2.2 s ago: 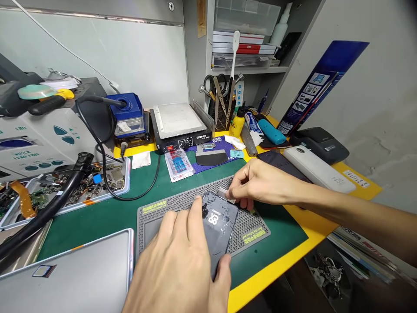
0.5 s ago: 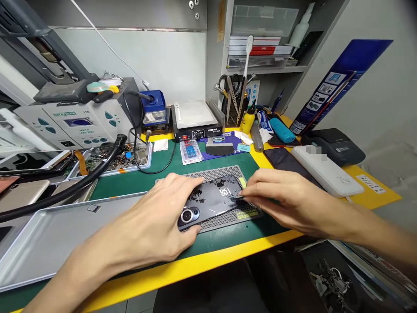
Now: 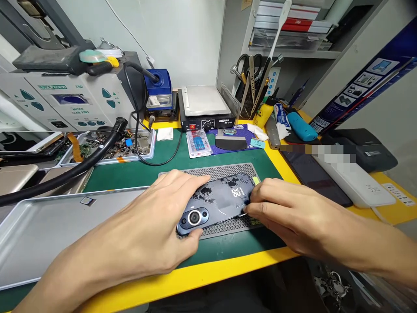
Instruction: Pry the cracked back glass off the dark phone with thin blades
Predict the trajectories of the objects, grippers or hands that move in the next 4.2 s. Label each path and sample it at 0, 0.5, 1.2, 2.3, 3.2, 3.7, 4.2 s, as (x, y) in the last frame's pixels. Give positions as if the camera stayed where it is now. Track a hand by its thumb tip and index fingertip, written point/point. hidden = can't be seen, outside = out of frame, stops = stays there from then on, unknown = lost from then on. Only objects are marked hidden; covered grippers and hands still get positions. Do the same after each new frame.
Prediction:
thin metal blade: (243, 214) (243, 214) (240, 214) (252, 214) (250, 212) (251, 212) hidden
yellow squeeze bottle: (264, 114) (264, 114) (264, 114) (265, 114) (279, 142) (295, 174) (272, 104)
left hand: (191, 222)/(213, 183) (194, 228)/(208, 184) (189, 228)/(212, 190) (239, 226)/(245, 234) (237, 219)/(237, 230) (234, 222)/(239, 231) unknown
right hand: (263, 215)/(248, 218) (271, 213)/(251, 218) (266, 216)/(250, 222) (260, 114)/(271, 108) unknown

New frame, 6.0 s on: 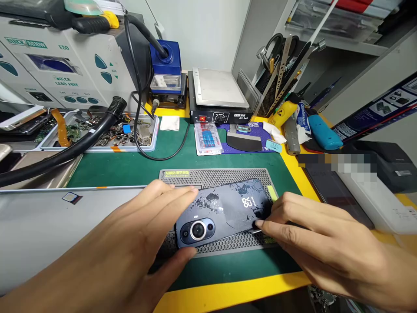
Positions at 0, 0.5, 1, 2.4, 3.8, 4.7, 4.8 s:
dark phone with cracked back: hidden hidden (223, 213) (226, 215) (248, 249) (249, 235) (227, 242)
thin metal blade: (256, 230) (254, 232) (253, 232) (255, 239) (322, 210) (330, 279) (359, 270)
right hand: (292, 239)/(257, 233) (290, 241)/(256, 233) (287, 241)/(258, 235) (303, 271)/(265, 241) (337, 216)/(323, 216) unknown

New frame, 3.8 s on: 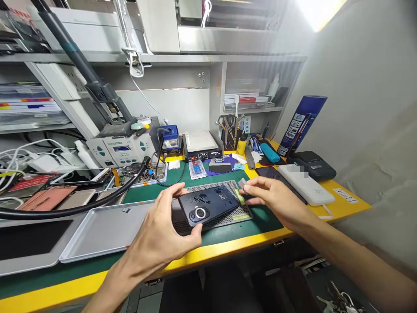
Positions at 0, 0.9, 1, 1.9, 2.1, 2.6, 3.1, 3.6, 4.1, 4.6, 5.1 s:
thin metal blade: (242, 185) (226, 196) (241, 196) (232, 193) (232, 194) (233, 195) (231, 193) (230, 194) (229, 192) (229, 194) (232, 196)
left hand: (195, 221)/(184, 184) (213, 188)/(214, 186) (213, 190)/(215, 189) (209, 214)/(212, 196) (201, 215)/(206, 199) (198, 215)/(206, 200) (200, 214)/(207, 200) (203, 215)/(211, 193) (200, 213)/(209, 198) (205, 215)/(211, 198) (218, 209)/(231, 188)
right hand: (243, 184)/(248, 190) (233, 200)/(231, 201) (245, 197)/(243, 199) (235, 194)/(236, 201) (236, 195)/(237, 201) (235, 196)/(237, 201) (232, 196)/(237, 201) (230, 195)/(234, 203) (229, 194)/(233, 202) (231, 194)/(233, 201) (232, 191)/(242, 201)

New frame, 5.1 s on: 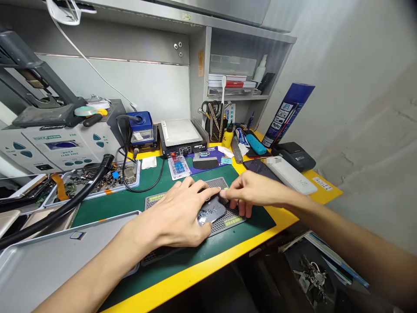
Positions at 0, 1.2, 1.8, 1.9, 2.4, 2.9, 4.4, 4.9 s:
yellow squeeze bottle: (227, 138) (262, 240) (256, 230) (263, 238) (245, 135) (228, 137) stops
left hand: (210, 220)/(223, 190) (209, 223)/(223, 188) (210, 224)/(223, 189) (210, 223)/(223, 189) (208, 226)/(222, 189) (209, 222)/(222, 188) (206, 217)/(209, 182) (205, 218)/(210, 183)
right hand: (224, 194)/(235, 206) (250, 234)/(260, 231) (238, 226)/(251, 225) (244, 233)/(259, 233) (244, 134)/(251, 131) (228, 139)/(235, 137) (220, 198)/(228, 202) (223, 199)/(228, 201)

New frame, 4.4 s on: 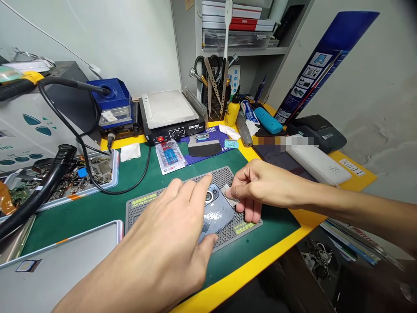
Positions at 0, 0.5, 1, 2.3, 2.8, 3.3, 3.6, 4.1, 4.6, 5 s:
dark phone with cracked back: (208, 215) (210, 213) (209, 216) (204, 218) (197, 219) (198, 219) (196, 221) (200, 231) (199, 238) (200, 243)
thin metal blade: (229, 193) (225, 193) (228, 194) (229, 195) (233, 198) (233, 201) (236, 202) (246, 202) (252, 203) (254, 207)
left hand: (208, 228)/(211, 178) (208, 229)/(211, 180) (207, 229)/(209, 181) (205, 230)/(205, 181) (186, 244)/(196, 199) (185, 246)/(201, 199) (187, 245)/(203, 199) (184, 257)/(209, 204) (181, 276)/(210, 207) (183, 288)/(212, 215)
right hand: (227, 199)/(239, 206) (231, 200)/(238, 204) (224, 196)/(237, 205) (225, 198)/(241, 205) (226, 199)/(240, 208) (232, 197)/(245, 218) (234, 197)/(243, 213) (243, 204)/(256, 214) (249, 211)/(270, 216) (247, 210)/(267, 219)

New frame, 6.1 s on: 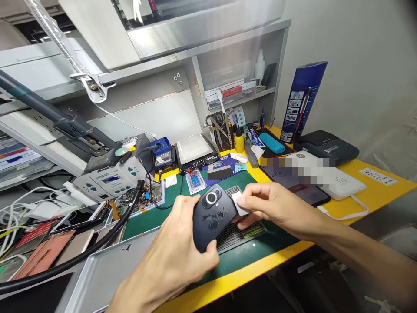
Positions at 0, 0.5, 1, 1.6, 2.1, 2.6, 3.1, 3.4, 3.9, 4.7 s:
dark phone with cracked back: (208, 218) (218, 218) (207, 229) (212, 222) (215, 224) (214, 222) (214, 222) (214, 222) (226, 216) (230, 217)
thin metal blade: (239, 203) (208, 183) (182, 220) (246, 203) (246, 210) (246, 209) (241, 202) (242, 201) (240, 202) (236, 200)
left hand: (209, 238)/(209, 201) (198, 212)/(202, 202) (167, 240)/(165, 215) (201, 240)/(209, 205) (207, 243)/(210, 208) (205, 239)/(208, 210) (206, 239)/(209, 209) (207, 239)/(209, 206) (230, 224)/(225, 196) (234, 227)/(228, 210)
right hand: (235, 200)/(245, 211) (204, 183)/(209, 185) (184, 226)/(187, 224) (243, 201)/(261, 208) (244, 210)/(253, 213) (246, 210)/(252, 213) (243, 208)/(253, 215) (242, 207)/(254, 215) (240, 205)/(256, 216) (240, 206)/(248, 212)

